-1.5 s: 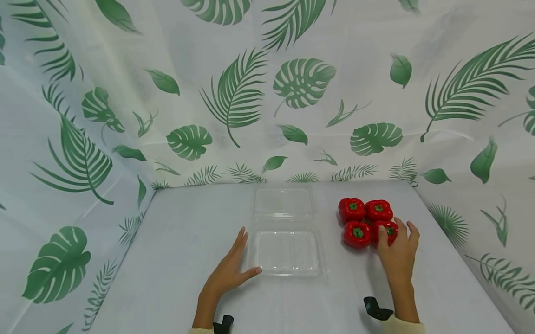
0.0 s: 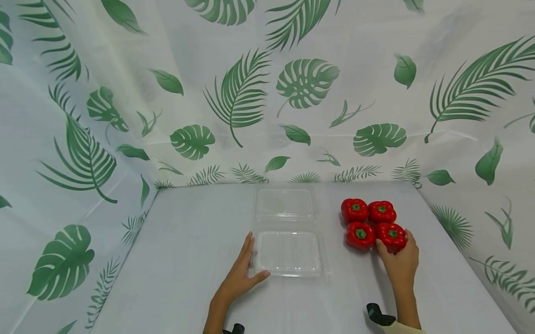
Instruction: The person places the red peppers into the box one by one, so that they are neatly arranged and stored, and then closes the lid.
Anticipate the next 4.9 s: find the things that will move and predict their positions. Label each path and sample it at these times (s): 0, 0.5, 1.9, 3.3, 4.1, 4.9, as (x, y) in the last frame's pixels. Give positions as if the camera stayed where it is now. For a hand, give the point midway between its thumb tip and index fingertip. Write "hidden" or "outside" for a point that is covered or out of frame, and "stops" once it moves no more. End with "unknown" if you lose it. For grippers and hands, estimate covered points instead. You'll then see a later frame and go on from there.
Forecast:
red bell pepper: (391, 237) (406, 233) (327, 229) (276, 239) (272, 236) (273, 235)
right hand: (401, 235) (415, 231) (334, 228) (283, 235) stops

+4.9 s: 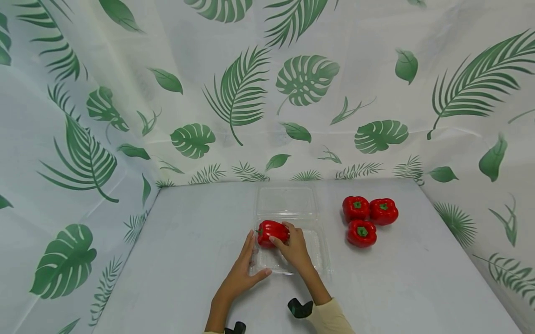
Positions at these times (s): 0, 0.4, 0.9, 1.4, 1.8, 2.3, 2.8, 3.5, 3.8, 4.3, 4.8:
right hand: (286, 230) (286, 230) (287, 229) (295, 226) (314, 218) (360, 218) (365, 234) (366, 236) stops

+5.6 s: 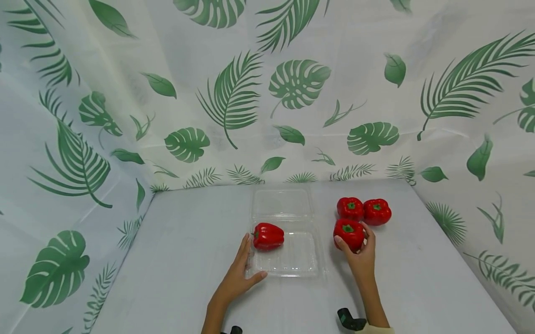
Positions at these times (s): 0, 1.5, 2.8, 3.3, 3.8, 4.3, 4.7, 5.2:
red bell pepper: (349, 234) (311, 227) (302, 234) stops
right hand: (357, 230) (317, 226) (308, 234) stops

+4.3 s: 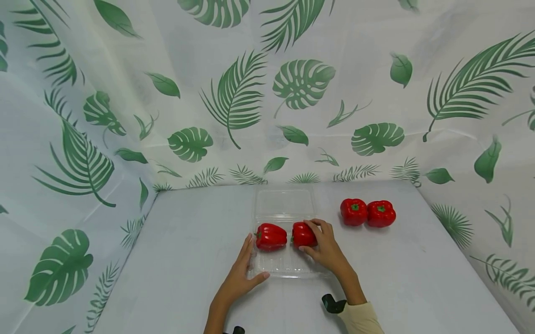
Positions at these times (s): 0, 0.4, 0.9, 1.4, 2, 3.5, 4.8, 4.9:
red bell pepper: (381, 213) (381, 213) (381, 213) (381, 213) (381, 213) (383, 216) (391, 220) (389, 220)

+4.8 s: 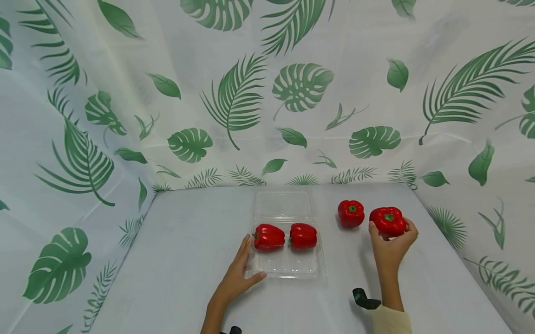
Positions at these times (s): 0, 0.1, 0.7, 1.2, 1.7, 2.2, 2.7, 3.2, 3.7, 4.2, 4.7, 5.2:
red bell pepper: (388, 221) (386, 221) (332, 224) (295, 245) (280, 255) (274, 256) stops
right hand: (397, 219) (394, 218) (344, 222) (301, 242) (285, 251) (281, 253) (281, 254) (282, 257) (280, 257) (281, 257) (286, 256) (326, 231)

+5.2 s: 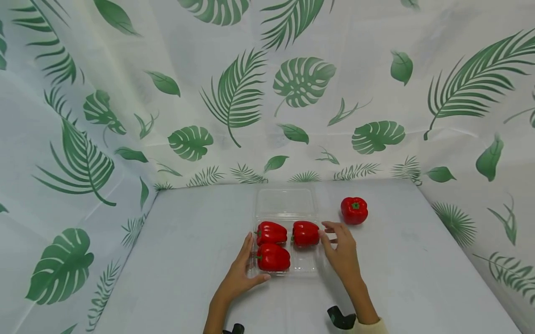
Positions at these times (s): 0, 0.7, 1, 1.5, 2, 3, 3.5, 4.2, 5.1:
red bell pepper: (354, 211) (354, 211) (355, 211) (356, 211) (355, 212) (358, 219) (360, 228) (348, 229) (316, 246)
right hand: (329, 229) (365, 216) (366, 216) (365, 215) (365, 210) (367, 214) (374, 217) (359, 222) (321, 245)

